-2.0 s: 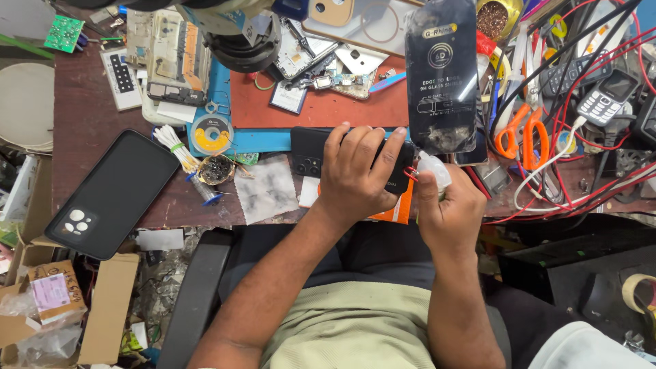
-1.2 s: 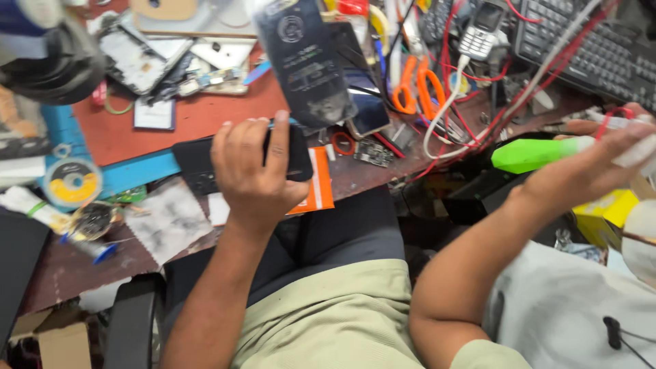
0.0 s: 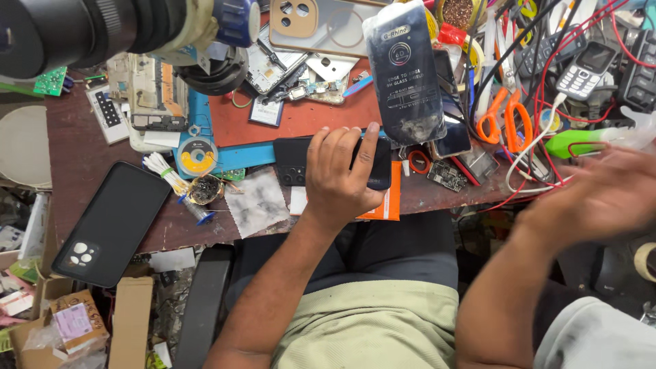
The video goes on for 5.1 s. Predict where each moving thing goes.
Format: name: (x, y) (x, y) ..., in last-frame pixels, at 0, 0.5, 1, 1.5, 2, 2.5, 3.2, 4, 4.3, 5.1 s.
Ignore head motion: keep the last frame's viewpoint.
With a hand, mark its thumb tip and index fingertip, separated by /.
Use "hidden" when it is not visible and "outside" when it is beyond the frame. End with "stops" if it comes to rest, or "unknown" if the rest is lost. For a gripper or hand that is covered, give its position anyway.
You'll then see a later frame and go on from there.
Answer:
dark smartphone: (331, 162) (338, 168) (336, 170) (330, 166) (325, 164) (324, 162) (370, 161) (374, 160) (375, 160) (372, 149)
black screen protector sheet: (404, 74) (420, 95) (433, 102) (441, 114) (438, 143) (437, 154) (531, 90) (503, 167) (503, 170) (491, 185)
left hand: (402, 174)/(374, 124) (392, 185)/(405, 150) (393, 184)/(407, 153) (395, 176)/(395, 137) (402, 181)/(393, 134) (389, 167)/(393, 128) (411, 173)/(364, 103) (382, 164)/(367, 154) (378, 171)/(370, 153) (368, 159)/(366, 144)
right hand: (596, 139)/(597, 136) (407, 159)/(415, 140) (405, 158)/(409, 152) (391, 166)/(401, 162) (387, 189)/(396, 181) (376, 191)/(389, 187) (420, 154)/(430, 144) (389, 161)/(397, 145) (390, 162)/(397, 144) (383, 157)/(388, 135)

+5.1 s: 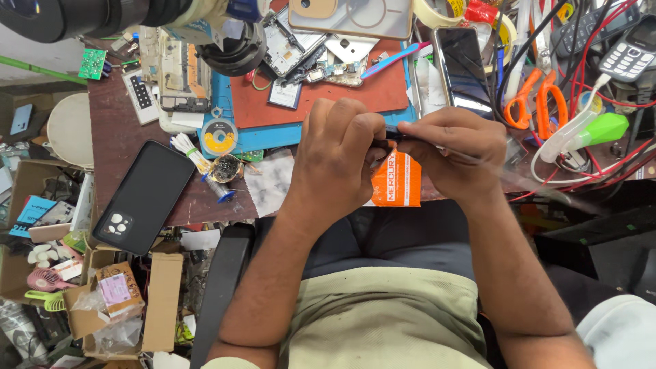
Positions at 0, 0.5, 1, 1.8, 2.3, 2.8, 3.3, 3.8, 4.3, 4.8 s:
dark smartphone: (387, 137) (368, 135) (336, 137) (348, 144) (358, 145) (355, 144) (349, 152) (352, 157) (337, 154) (340, 153)
black screen protector sheet: (512, 174) (531, 99) (468, 131) (488, 117) (490, 134) (492, 142) (490, 129) (489, 145) (464, 137) (467, 148)
left hand: (384, 148)/(381, 131) (368, 141)/(362, 116) (349, 140)/(319, 124) (358, 145)/(337, 132) (358, 149)/(346, 137) (378, 141)/(354, 138) (361, 150)/(357, 142) (350, 151)/(343, 153) (349, 157)/(327, 157) (349, 155)/(327, 150)
right hand: (400, 147)/(406, 124) (416, 136)/(417, 113) (372, 141)/(376, 131) (376, 141)/(389, 133) (374, 148)/(388, 139) (377, 150)/(389, 142) (388, 154)/(395, 139) (379, 164)/(386, 152) (368, 166)/(374, 149) (368, 168)/(376, 154)

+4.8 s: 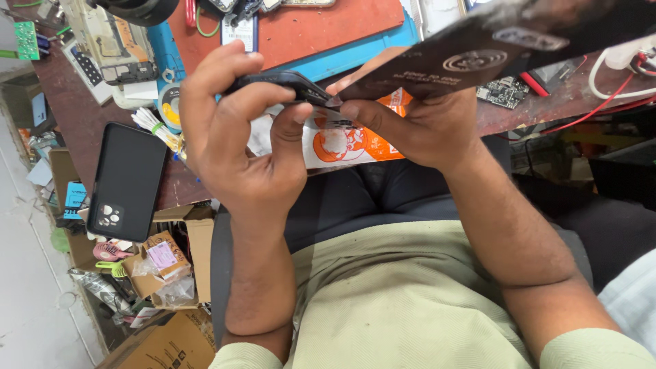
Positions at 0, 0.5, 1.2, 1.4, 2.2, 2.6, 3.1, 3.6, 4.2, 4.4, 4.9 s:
dark smartphone: (300, 95) (291, 123) (265, 124) (263, 124) (288, 131) (292, 130) (282, 133) (325, 95) (384, 104) (384, 106) (385, 113)
black screen protector sheet: (482, 56) (468, 74) (443, 98) (442, 97) (394, 168) (404, 157) (397, 162) (510, 69) outside outside (584, 73)
left hand: (314, 97)/(282, 95) (281, 124)/(258, 96) (239, 140)/(228, 106) (239, 144)/(228, 113) (283, 160)/(254, 122) (288, 152)/(266, 130) (249, 147)/(230, 123) (337, 116)/(291, 66) (372, 116)/(374, 89) (366, 116)/(374, 97) (360, 116)/(368, 102)
right hand: (348, 109)/(354, 88) (336, 129)/(337, 108) (325, 146)/(322, 125) (325, 144)/(322, 123) (325, 108)/(324, 90) (323, 107)/(320, 84) (318, 112)/(315, 92) (406, 54)/(401, 44) (507, 6)/(517, 0) (456, 65)/(471, 34) (463, 111)/(464, 98)

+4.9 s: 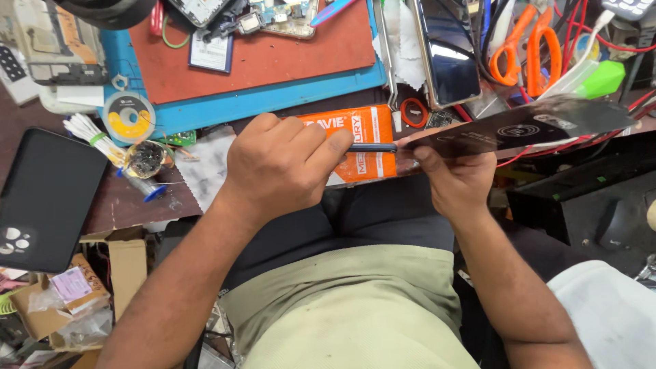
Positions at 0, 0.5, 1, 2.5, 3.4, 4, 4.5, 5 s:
dark smartphone: (356, 148) (358, 144) (362, 143) (336, 147) (317, 149) (324, 144) (316, 151) (303, 125)
black screen protector sheet: (512, 129) (517, 159) (524, 169) (348, 207) (384, 154) (305, 155) (296, 154) (383, 56)
left hand: (332, 148)/(340, 136) (328, 141)/(339, 135) (330, 140)/(338, 135) (316, 138)/(302, 140) (336, 158)/(284, 153) (307, 134)/(290, 142) (337, 159)/(297, 144) (323, 145)/(298, 124)
right hand: (419, 149)/(420, 138) (423, 155)/(442, 147) (430, 149)/(454, 141) (390, 163)/(384, 157) (366, 156)/(364, 141) (354, 157)/(344, 143) (326, 155)/(325, 140) (353, 128)/(360, 114)

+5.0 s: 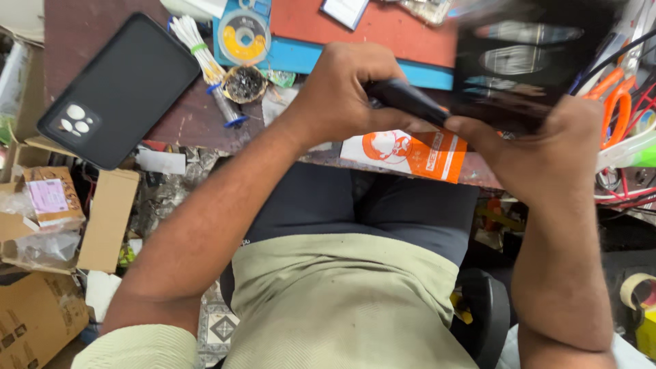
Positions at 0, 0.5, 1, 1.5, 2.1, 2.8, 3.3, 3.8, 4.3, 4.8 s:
dark smartphone: (403, 101) (394, 128) (392, 141) (392, 137) (422, 74) (433, 97) (442, 97) (438, 90) (440, 88) (457, 80)
black screen protector sheet: (518, 62) (553, 88) (552, 73) (563, 67) (591, 65) (554, 145) (524, 187) (566, 123) (475, 197) (589, 75)
left hand: (414, 127)/(398, 99) (405, 136)/(386, 103) (404, 150)/(377, 114) (398, 146)/(372, 108) (415, 112)/(416, 60) (432, 111)/(425, 73) (433, 99)/(421, 79) (460, 120)/(454, 63) (452, 116)/(455, 54) (452, 96)/(458, 66)
right hand: (454, 119)/(469, 107) (425, 140)/(452, 129) (425, 134)/(446, 122) (427, 122)/(444, 113) (432, 94)/(451, 85) (427, 105)/(446, 104) (434, 105)/(460, 89) (450, 113)/(495, 84) (456, 112)/(477, 103) (464, 93)/(482, 82)

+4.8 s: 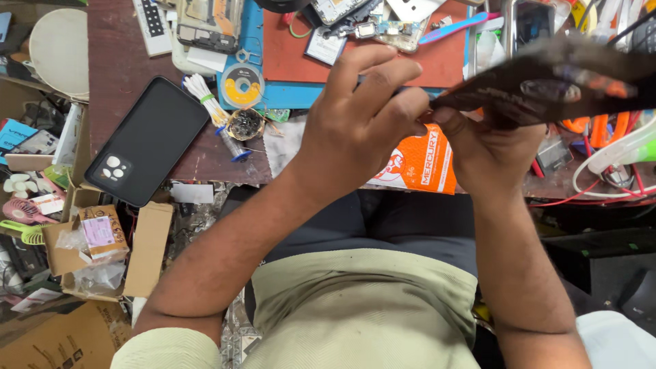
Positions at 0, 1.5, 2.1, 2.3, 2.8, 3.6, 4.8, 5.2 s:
dark smartphone: (424, 105) (403, 109) (392, 119) (386, 118) (403, 141) (408, 120) (374, 127) (359, 121)
black screen protector sheet: (548, 87) (492, 84) (484, 58) (490, 42) outside stops
left hand: (425, 118)/(420, 95) (388, 117)/(395, 107) (405, 139)/(387, 110) (397, 131)/(386, 105) (428, 172)/(398, 142) (407, 146)/(393, 109) (368, 143)/(359, 79) (365, 135)/(361, 73)
right hand: (439, 113)/(455, 102) (418, 125)/(419, 126) (456, 90)/(490, 58) unknown

